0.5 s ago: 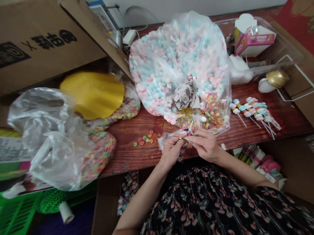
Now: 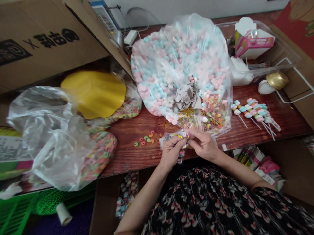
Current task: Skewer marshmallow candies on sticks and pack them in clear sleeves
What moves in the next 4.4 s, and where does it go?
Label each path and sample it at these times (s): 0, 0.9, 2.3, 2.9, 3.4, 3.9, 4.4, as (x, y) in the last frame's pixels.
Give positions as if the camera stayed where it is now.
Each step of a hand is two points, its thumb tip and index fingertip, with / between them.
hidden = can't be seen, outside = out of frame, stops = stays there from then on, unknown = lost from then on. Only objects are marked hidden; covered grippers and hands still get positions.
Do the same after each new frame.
marshmallow skewer in clear sleeve with gold tie: (182, 150) (183, 152) (176, 172) (181, 141) (193, 148) (170, 154) (123, 208)
left hand: (186, 140)/(187, 143) (190, 143)/(189, 148) (190, 171)/(189, 172) (191, 161)/(188, 157) (179, 135)/(177, 118) (173, 151)/(175, 150) (127, 196)/(127, 193)
right hand: (191, 141)/(184, 134) (193, 147)/(195, 148) (195, 170)/(192, 172) (187, 137)/(189, 140) (182, 139)/(184, 138) (172, 144)/(174, 146) (174, 167)/(174, 170)

